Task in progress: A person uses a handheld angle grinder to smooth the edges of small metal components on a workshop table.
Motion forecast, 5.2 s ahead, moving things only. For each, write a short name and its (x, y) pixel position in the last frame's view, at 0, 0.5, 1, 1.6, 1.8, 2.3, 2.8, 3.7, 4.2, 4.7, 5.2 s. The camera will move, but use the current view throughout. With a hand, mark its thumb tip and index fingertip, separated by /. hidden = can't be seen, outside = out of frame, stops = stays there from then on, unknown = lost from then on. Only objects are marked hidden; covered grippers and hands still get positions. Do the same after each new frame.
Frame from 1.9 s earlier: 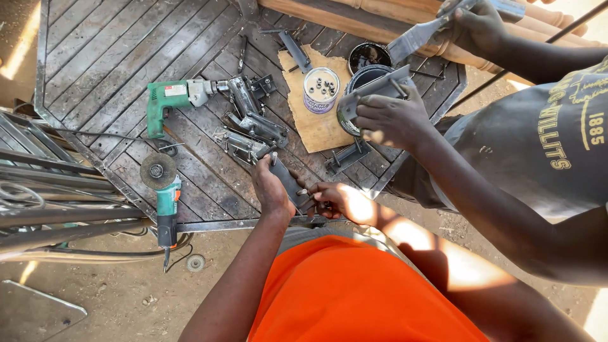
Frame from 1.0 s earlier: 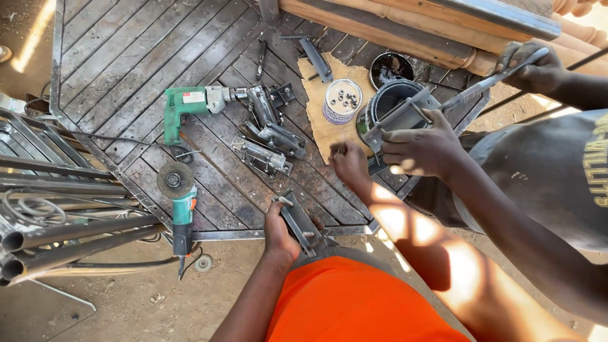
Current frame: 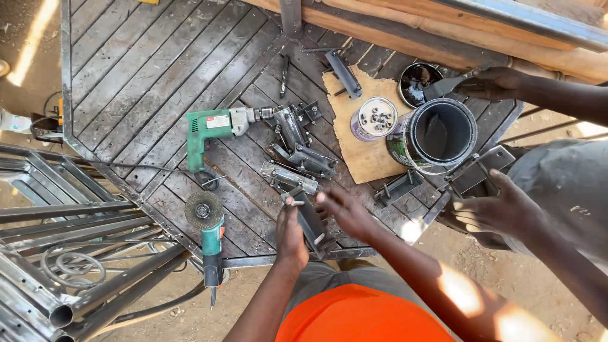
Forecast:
grey metal angle bracket with holes: (308, 219) (346, 214) (385, 218) (380, 230) (366, 232) (345, 234) (382, 226) (412, 197) (415, 193) (431, 191) (377, 166)
long steel bolt: (296, 202) (334, 198) (342, 201) (377, 209) hidden hidden hidden hidden hidden hidden hidden
long steel bolt: (319, 238) (359, 236) (395, 233) (383, 251) hidden hidden hidden hidden hidden hidden hidden
left hand: (290, 199)/(299, 204) (335, 204)/(339, 208) (338, 205)/(339, 205) (378, 221)/(378, 222) (365, 227)/(366, 232) (343, 228)/(343, 219) (379, 223)/(375, 221) (387, 189)/(381, 197) (392, 193)/(392, 199) (405, 186)/(409, 198) (374, 202)/(375, 204)
right hand: (323, 194)/(318, 190) (351, 216)/(351, 209) (386, 218)/(385, 215) (389, 225)/(384, 217) (388, 225)/(387, 219) (377, 211)/(382, 208) (410, 234)/(391, 227) (446, 190)/(438, 190) (420, 196)/(424, 203) (453, 192)/(440, 185) (465, 162)/(462, 164)

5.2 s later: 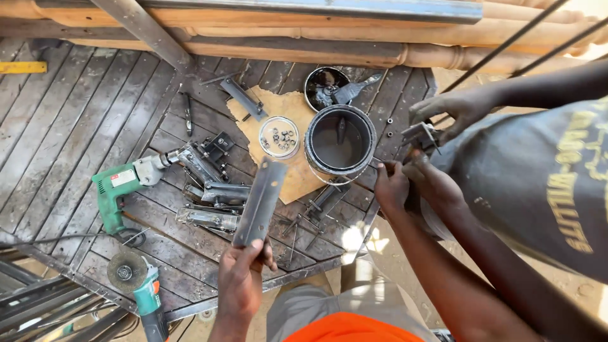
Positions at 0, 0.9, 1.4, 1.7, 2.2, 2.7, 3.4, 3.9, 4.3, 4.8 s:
grey metal angle bracket with holes: (260, 203) (262, 225) (301, 200) (292, 202) (274, 204) (280, 199) (317, 167) (315, 173) stops
grey paintbrush: (353, 90) (351, 94) (390, 99) (382, 147) (347, 148) (339, 163) (380, 146) (359, 148) (347, 159) (343, 160)
left hand: (260, 243)/(265, 243) (252, 258)/(255, 266) (284, 228)/(294, 232) (278, 230)/(290, 229) (260, 232)/(272, 240) (268, 221)/(279, 231) (299, 185)/(310, 191) (298, 192)/(310, 197) (299, 193)/(303, 196) (299, 194)/(305, 197)
right hand: (383, 165)/(382, 167) (369, 96)/(370, 82) (406, 126)/(407, 124) (423, 132)/(416, 131) (347, 145)/(347, 138) (340, 169)/(338, 161) (408, 129)/(404, 132) (375, 128)/(373, 131) (359, 144)/(358, 145) (354, 145)/(353, 147)

